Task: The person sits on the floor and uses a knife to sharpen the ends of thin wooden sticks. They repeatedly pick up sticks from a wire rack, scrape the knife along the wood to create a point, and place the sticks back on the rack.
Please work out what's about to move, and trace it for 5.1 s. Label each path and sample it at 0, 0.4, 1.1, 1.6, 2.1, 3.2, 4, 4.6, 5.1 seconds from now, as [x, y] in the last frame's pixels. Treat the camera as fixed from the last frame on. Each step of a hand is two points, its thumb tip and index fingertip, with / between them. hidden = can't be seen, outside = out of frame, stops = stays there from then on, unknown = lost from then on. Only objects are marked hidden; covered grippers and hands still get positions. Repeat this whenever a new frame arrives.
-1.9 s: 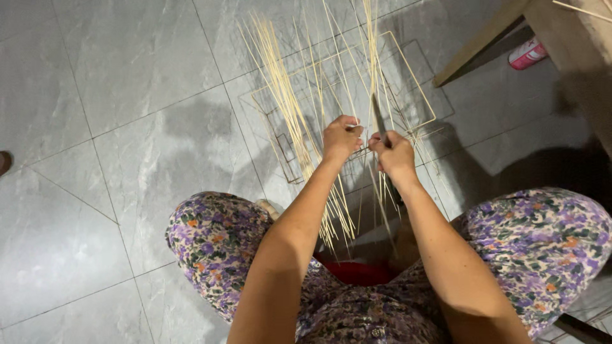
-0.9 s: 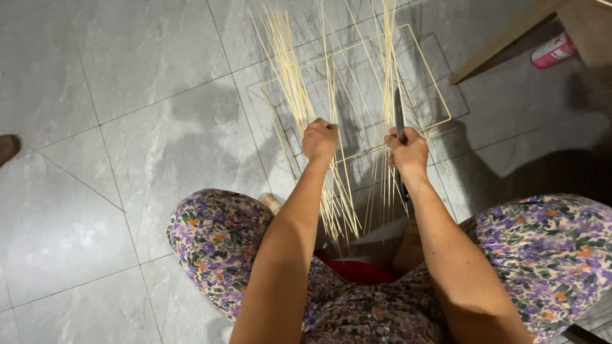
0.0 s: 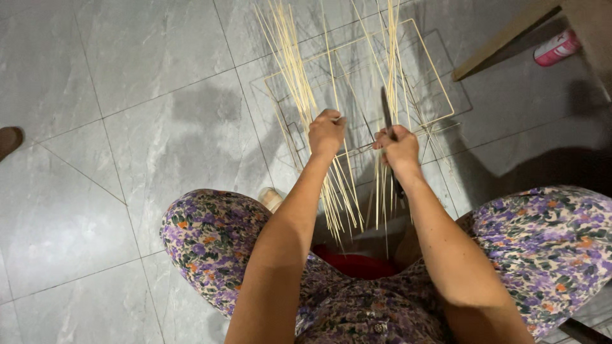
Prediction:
black-handled knife: [391, 138] [395, 139] [409, 133] [413, 133] [437, 118] [499, 132] outside [437, 167] [511, 142]
single thin wooden stick: [338, 107] [339, 115] [351, 109] [344, 105] [374, 94] [494, 111] [276, 59] [355, 68] [444, 96]
left hand: [345, 119]/[338, 116] [347, 135]/[338, 136] [354, 111]/[354, 103] [345, 100]/[346, 98] [371, 99]/[380, 90] [407, 155]/[412, 155] [275, 91]/[282, 88] [369, 76]/[372, 72] [429, 117]/[430, 101]
right hand: [379, 136]/[380, 137] [382, 136]/[385, 134] [403, 118]/[401, 116] [410, 121]/[406, 117] [433, 104]/[426, 88] [494, 134]/[483, 113] outside [434, 163]/[418, 126] [516, 135]/[497, 100]

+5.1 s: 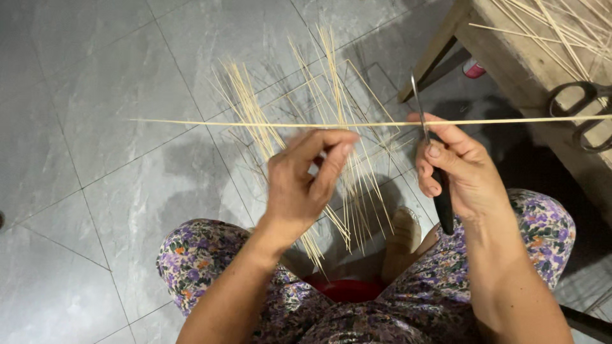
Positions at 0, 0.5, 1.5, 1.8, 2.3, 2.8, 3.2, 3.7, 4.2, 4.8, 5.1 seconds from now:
black-handled knife: [430, 153] [404, 169] [457, 140] [478, 131] [529, 123] [440, 126] [392, 145] [379, 155] [370, 151] [358, 152] [377, 150]
thick bundle of wooden sticks: [271, 158] [271, 158] [271, 158] [271, 158] [271, 158] [271, 158] [271, 158] [271, 158] [271, 148] [303, 146] [306, 140]
thin bundle of wooden sticks: [344, 134] [344, 134] [344, 134] [344, 134] [344, 134] [344, 134] [344, 134] [344, 134] [344, 134] [336, 123] [341, 128]
single thin wooden stick: [368, 124] [412, 130] [360, 159] [349, 159] [328, 165] [316, 169] [310, 170] [306, 145] [306, 145] hidden hidden
left hand: [349, 146]/[350, 133] [356, 160]/[361, 156] [312, 181]/[318, 175] [295, 181]/[301, 175] [233, 159]/[243, 161] [228, 115]/[232, 109] [301, 147]/[299, 146] [264, 160]/[242, 155] [304, 154]/[266, 156] [320, 154]/[310, 145] [313, 150]/[296, 144]
right hand: [430, 148]/[413, 120] [398, 164]/[387, 133] [457, 135]/[444, 113] [480, 125]/[469, 106] [522, 111]/[524, 98] [429, 121]/[426, 116] [383, 138]/[372, 135] [370, 145]/[371, 140] [358, 147]/[365, 136] [343, 153]/[354, 140] [364, 141]/[371, 130]

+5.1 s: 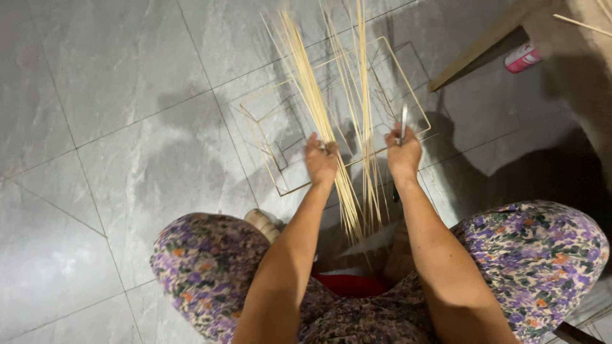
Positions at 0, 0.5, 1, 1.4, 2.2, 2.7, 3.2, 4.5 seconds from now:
black-handled knife: [401, 148] [404, 159] [410, 156] [490, 164] [512, 145] [512, 143] [539, 131] outside
rectangular wire rack: [333, 115] [335, 121] [342, 112] [337, 65] outside outside outside outside
thick bundle of wooden sticks: [325, 129] [323, 135] [328, 128] [334, 92] [391, 19] [424, 6] stops
thin bundle of wooden sticks: [366, 119] [366, 119] [369, 118] [373, 77] [432, 13] [436, 9] [431, 13] [431, 13]
left hand: [332, 142]/[314, 133] [281, 169]/[269, 173] [285, 175]/[294, 176] [300, 139]/[301, 143] [347, 70]/[347, 77] [376, 39]/[368, 60] [378, 52]/[369, 40] outside
right hand: [388, 137]/[397, 125] [395, 146]/[406, 135] [399, 135]/[408, 128] [469, 150]/[463, 126] [487, 137]/[481, 126] [483, 140]/[481, 125] [530, 118]/[496, 108] outside

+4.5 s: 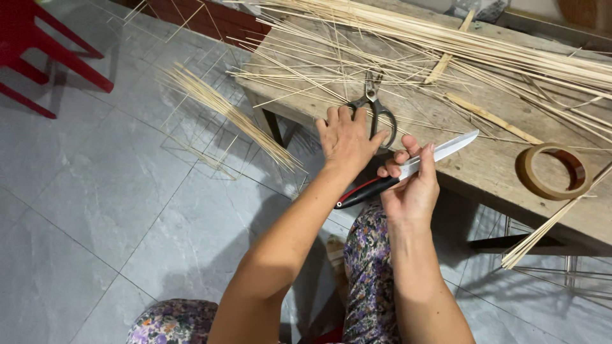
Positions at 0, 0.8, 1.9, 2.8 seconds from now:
black-handled knife: [406, 170] [398, 166] [249, 180] [249, 175]
black scissors: [371, 105] [350, 102] [237, 188] [232, 209]
left hand: [384, 135]/[363, 113] [331, 109]/[337, 113] [219, 220]/[212, 188] [210, 214]/[217, 215]
right hand: [434, 147]/[407, 142] [406, 141]/[395, 128] [225, 173]/[221, 175] [233, 167]/[226, 171]

